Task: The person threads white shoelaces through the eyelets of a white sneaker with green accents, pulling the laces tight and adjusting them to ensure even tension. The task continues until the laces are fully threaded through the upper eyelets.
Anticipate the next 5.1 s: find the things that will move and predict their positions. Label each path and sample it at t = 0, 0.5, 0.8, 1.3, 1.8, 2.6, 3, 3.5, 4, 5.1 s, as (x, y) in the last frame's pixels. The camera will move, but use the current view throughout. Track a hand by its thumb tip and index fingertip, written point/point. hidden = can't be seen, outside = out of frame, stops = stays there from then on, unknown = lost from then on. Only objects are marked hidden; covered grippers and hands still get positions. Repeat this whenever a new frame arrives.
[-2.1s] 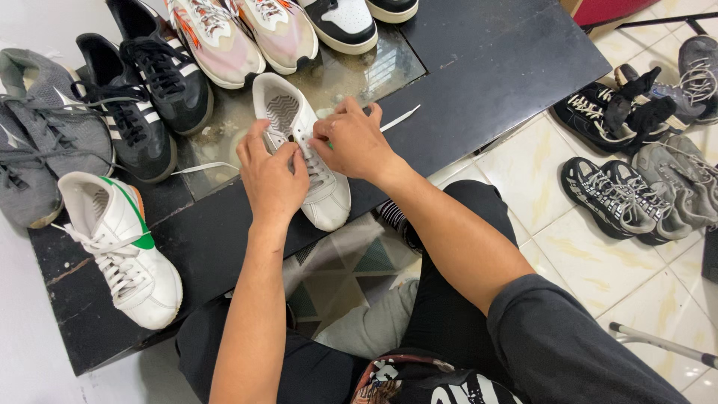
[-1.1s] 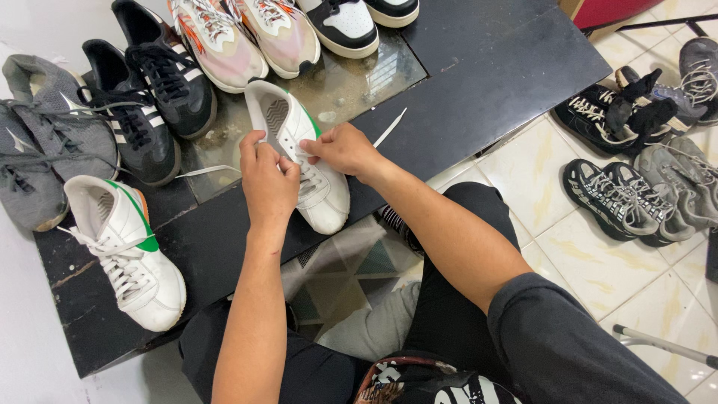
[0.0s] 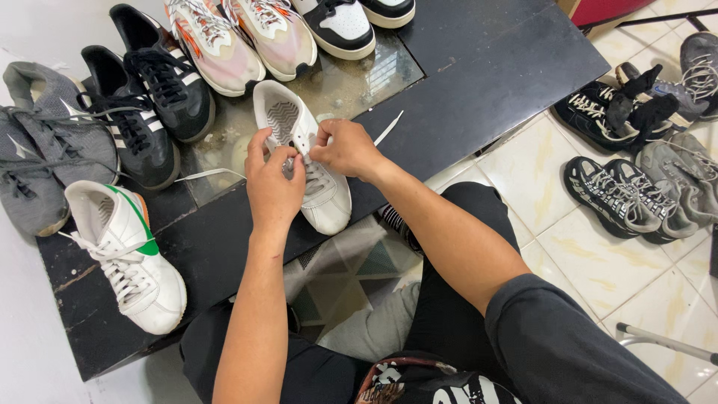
white shoelace: (312, 173) (311, 168) (307, 166) (307, 168) (307, 170) (308, 172) (304, 166) (312, 165) (306, 154) (308, 165)
left hand: (301, 161)/(296, 156) (298, 169)/(268, 125) (280, 171)/(267, 140) (292, 165)/(282, 139) (295, 165)/(284, 139) (296, 166)/(287, 139) (313, 167)/(302, 139) (305, 172)/(298, 163) (311, 176)/(307, 173) (314, 174)/(308, 171)
right hand: (314, 156)/(325, 153) (330, 132)/(339, 131) (344, 124)/(348, 120) (308, 153)/(324, 151) (302, 146)/(306, 142) (308, 154)/(319, 148) (298, 135)/(300, 130) (327, 112)/(318, 119) (300, 125)/(299, 134) (301, 136)/(294, 131)

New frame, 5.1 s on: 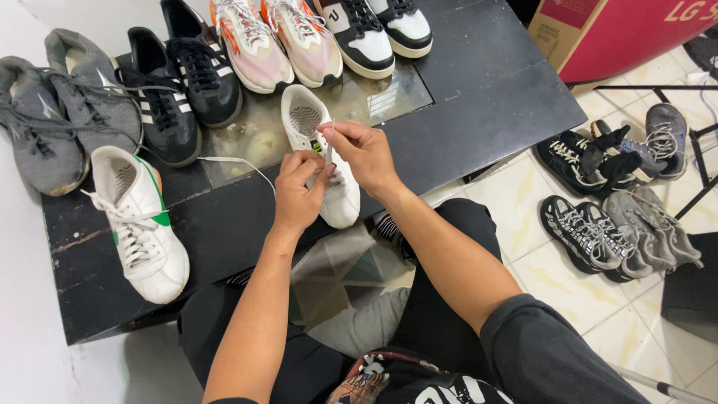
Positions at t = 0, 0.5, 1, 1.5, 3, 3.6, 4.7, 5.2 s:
white sneaker with green accents: (322, 157) (321, 159) (315, 160) (315, 163) (328, 170) stops
white shoelace: (329, 160) (330, 174) (322, 176) (324, 181) (317, 180) (316, 177) (302, 174) (309, 174)
left hand: (333, 169)/(328, 166) (331, 172)/(323, 155) (302, 155)/(290, 158) (299, 157)/(287, 158) (298, 156)/(298, 162) (303, 156)/(300, 162) (257, 151)/(254, 152) (298, 163)/(292, 165)
right hand: (328, 133)/(321, 128) (360, 111)/(350, 102) (348, 114)/(338, 113) (424, 79)/(416, 76) (318, 160)/(316, 154) (320, 160)/(319, 160) (322, 163)/(320, 158) (322, 167)/(321, 162)

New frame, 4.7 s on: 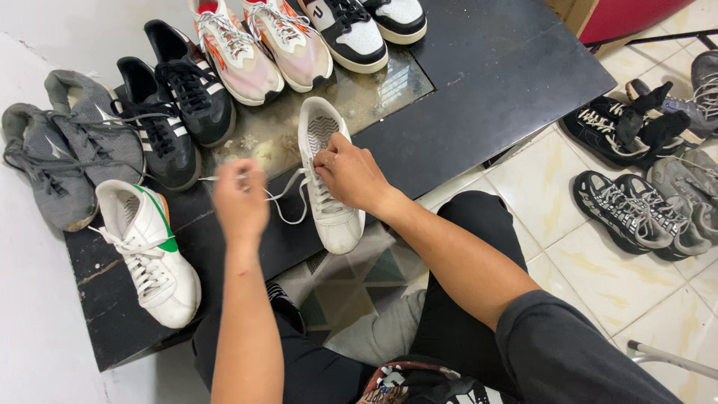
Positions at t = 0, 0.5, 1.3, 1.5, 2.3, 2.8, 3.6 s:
left hand: (254, 166)/(252, 166) (295, 172)/(290, 175) (284, 174)/(277, 160) (304, 173)/(298, 172) (286, 175)/(279, 183) (265, 181)/(252, 176) (296, 186)/(301, 186)
right hand: (318, 169)/(316, 165) (319, 174)/(318, 168) (318, 174)/(319, 167) (318, 174)/(318, 167) (310, 170)/(311, 164) (312, 175)/(307, 165) (307, 189)/(298, 174)

